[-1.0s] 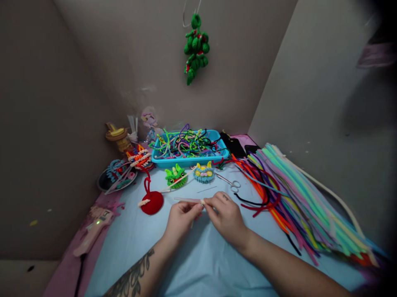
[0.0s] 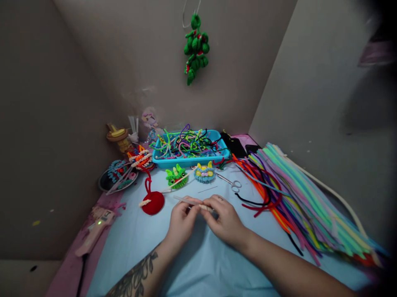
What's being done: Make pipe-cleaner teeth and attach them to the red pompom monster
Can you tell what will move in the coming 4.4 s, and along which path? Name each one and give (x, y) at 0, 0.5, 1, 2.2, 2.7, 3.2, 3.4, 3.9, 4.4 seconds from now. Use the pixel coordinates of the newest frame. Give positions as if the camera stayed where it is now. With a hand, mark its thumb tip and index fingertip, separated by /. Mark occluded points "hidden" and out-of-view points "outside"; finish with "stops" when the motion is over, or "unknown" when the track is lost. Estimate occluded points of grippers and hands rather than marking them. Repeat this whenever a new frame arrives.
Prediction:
thin translucent stick: (199, 205) (201, 198) (200, 199) (199, 203) (200, 200) (200, 200) (200, 202) (199, 203) (201, 198)
right hand: (204, 209)/(201, 209) (208, 202)/(208, 208) (209, 201)/(208, 206) (206, 206)/(202, 203) (209, 202)/(206, 206) (209, 202)/(204, 202) (207, 203)/(203, 203) (207, 205)/(202, 203) (210, 200)/(207, 204)

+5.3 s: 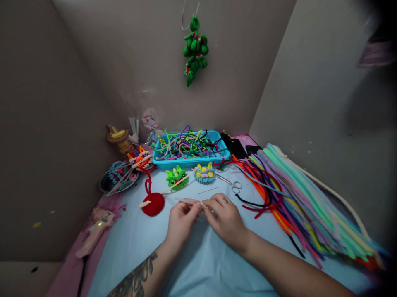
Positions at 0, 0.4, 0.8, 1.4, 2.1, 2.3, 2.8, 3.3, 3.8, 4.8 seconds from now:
right hand: (206, 206)/(202, 206) (207, 208)/(200, 204) (206, 207)/(201, 206) (208, 207)/(202, 208) (207, 206)/(202, 206) (206, 206)/(201, 205) (208, 205)/(204, 208) (207, 205)/(203, 207) (207, 206)/(204, 197) (205, 206)/(199, 199)

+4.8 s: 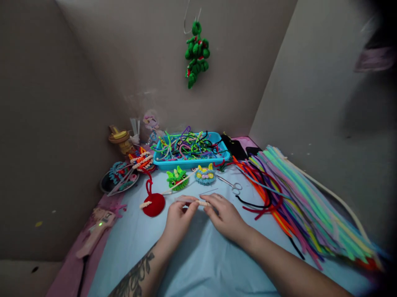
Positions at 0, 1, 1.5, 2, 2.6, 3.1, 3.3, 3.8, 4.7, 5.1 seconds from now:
cream pipe cleaner: (202, 203) (201, 212) (200, 222) (200, 218) (196, 204) (198, 210) (197, 205) (190, 200) (192, 200) (188, 201)
thin translucent stick: (198, 202) (206, 217) (198, 221) (200, 218) (197, 205) (201, 215) (199, 207) (196, 205) (196, 203) (192, 204)
left hand: (198, 203)/(198, 204) (200, 210)/(205, 206) (201, 226)/(203, 230) (196, 215)/(199, 221) (195, 200)/(197, 202) unknown
right hand: (206, 207)/(199, 200) (205, 215)/(205, 229) (207, 227)/(201, 237) (205, 220)/(198, 231) (203, 206)/(201, 211) (200, 212)/(203, 226) (201, 209)/(200, 219) (201, 209)/(198, 213) stops

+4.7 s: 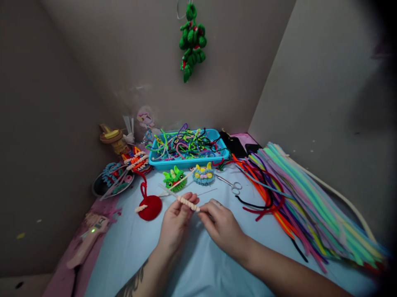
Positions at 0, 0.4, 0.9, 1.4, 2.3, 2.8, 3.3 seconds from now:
cream pipe cleaner: (189, 204) (186, 205) (180, 197) (137, 190) (198, 209) (202, 209) (199, 211)
thin translucent stick: (194, 207) (189, 208) (193, 211) (175, 207) (223, 193) stops
left hand: (188, 203)/(189, 199) (187, 204)/(189, 203) (188, 204)/(195, 207) (149, 193)/(153, 191) (193, 213)/(197, 207) stops
right hand: (202, 213)/(199, 216) (201, 214)/(198, 218) (198, 218)/(199, 228) (206, 216)/(205, 223) (203, 208)/(204, 208) (203, 210)/(202, 207) (206, 210)/(205, 213)

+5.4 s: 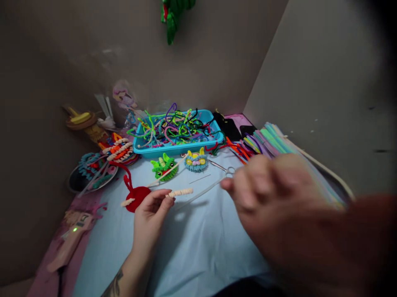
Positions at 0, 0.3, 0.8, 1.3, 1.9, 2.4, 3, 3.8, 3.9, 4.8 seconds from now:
cream pipe cleaner: (181, 193) (183, 195) (183, 204) (184, 202) (183, 203) (183, 205) (184, 200) (178, 213) (175, 212) (150, 179)
red pompom monster: (138, 199) (138, 199) (138, 199) (138, 199) (138, 199) (138, 199) (138, 199) (138, 199) (138, 199) (135, 180)
left hand: (170, 198)/(169, 192) (173, 200)/(173, 195) (181, 205)/(183, 203) (180, 204)/(182, 199) (180, 205)/(184, 203) (182, 206)/(186, 206) (176, 204)/(180, 199) (166, 218)/(171, 214) (154, 218)/(155, 211) (134, 182)/(106, 173)
right hand: (227, 181)/(218, 175) (190, 192)/(188, 187) (187, 203)/(186, 204) (187, 202)/(186, 202) (190, 204)/(184, 204) (191, 204)/(184, 206) (191, 202)/(184, 195) (180, 214)/(174, 216) (178, 212)/(172, 215) (147, 185)/(150, 181)

